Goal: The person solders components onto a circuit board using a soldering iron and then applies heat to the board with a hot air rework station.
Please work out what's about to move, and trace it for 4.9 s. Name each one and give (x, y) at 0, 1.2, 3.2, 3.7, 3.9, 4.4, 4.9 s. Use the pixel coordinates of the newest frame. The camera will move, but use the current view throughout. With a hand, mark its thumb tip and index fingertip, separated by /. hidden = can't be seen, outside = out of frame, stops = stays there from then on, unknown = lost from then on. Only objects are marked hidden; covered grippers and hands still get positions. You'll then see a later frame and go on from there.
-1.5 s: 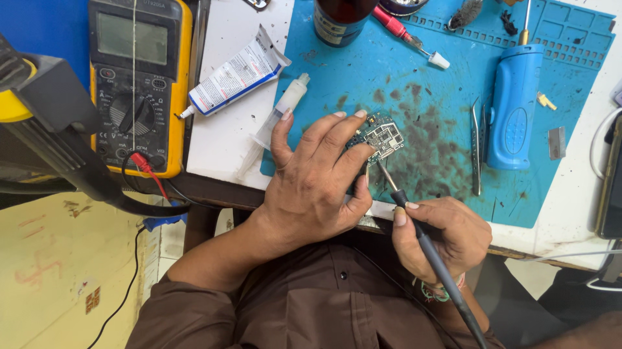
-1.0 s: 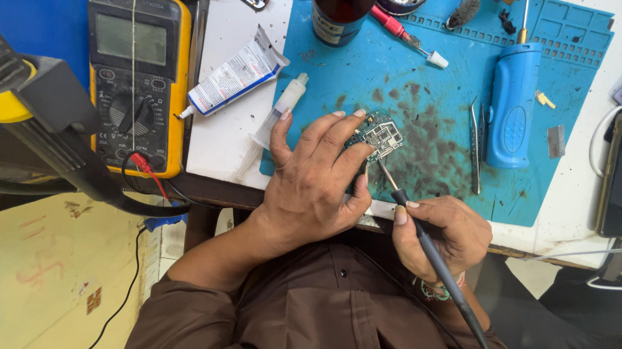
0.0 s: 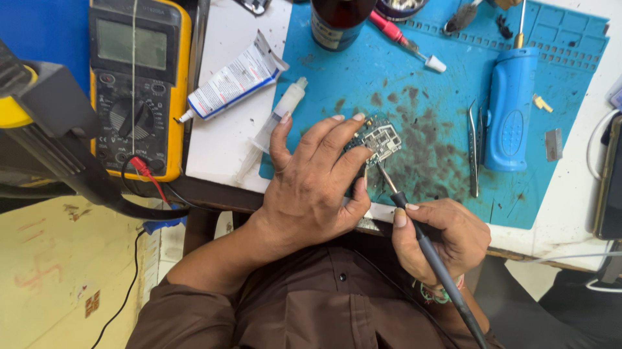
black-handled soldering iron: (425, 243) (441, 251) hidden hidden hidden hidden hidden
small green circuit board: (373, 142) (375, 143) hidden hidden hidden (389, 139) (389, 139)
black and yellow hot air gun: (40, 146) (40, 146) (46, 182) (65, 152) (53, 147) (12, 211) (294, 273)
left hand: (363, 180)/(364, 148) (365, 181)/(368, 150) (138, 209)/(97, 192) (136, 188)/(119, 169) (122, 190)/(111, 166) (107, 229)/(57, 208) (279, 346)/(277, 336)
right hand: (402, 208)/(414, 205) (423, 217)/(436, 212) unknown

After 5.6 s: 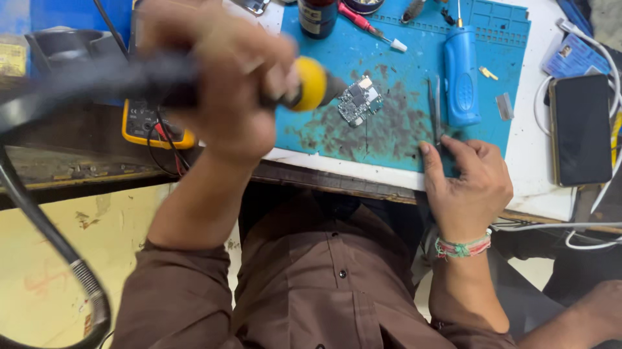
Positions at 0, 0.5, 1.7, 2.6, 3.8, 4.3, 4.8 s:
black and yellow hot air gun: (251, 82) (283, 47) (279, 52) (346, 44) (328, 53) (296, 30) (289, 39)
curved metal tweezers: (432, 111) (428, 111) (386, 102) (434, 131) (444, 133) (433, 132) (393, 96)
left hand: (244, 56)/(245, 53) outside/(310, 20) (307, 16)/(317, 38) (396, 7)/(417, 4) (352, 60)/(362, 78) outside/(323, 24) (331, 5)/(317, 46)
right hand: (427, 148)/(447, 143) (434, 123)/(440, 129) (340, 120)/(380, 83) (401, 138)/(418, 92) (430, 126)/(441, 111) (423, 129)/(424, 126) (372, 127)/(381, 96)

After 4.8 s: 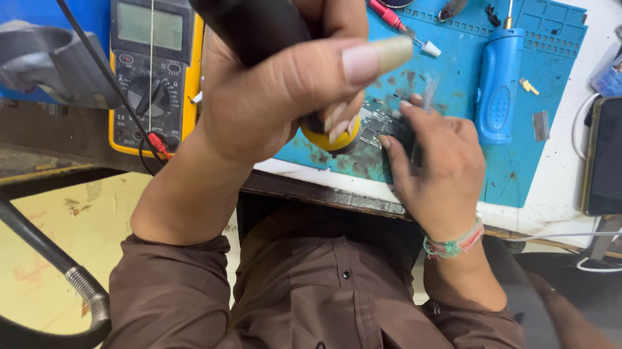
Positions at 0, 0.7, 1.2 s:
black and yellow hot air gun: (303, 89) (286, 98) (290, 97)
curved metal tweezers: (424, 116) (459, 110) (429, 87)
left hand: (374, 52)/(343, 96) (373, 107)/(314, 120) (372, 113)/(312, 124)
right hand: (392, 147)/(409, 116) (406, 130)/(430, 122) (387, 138)/(406, 97)

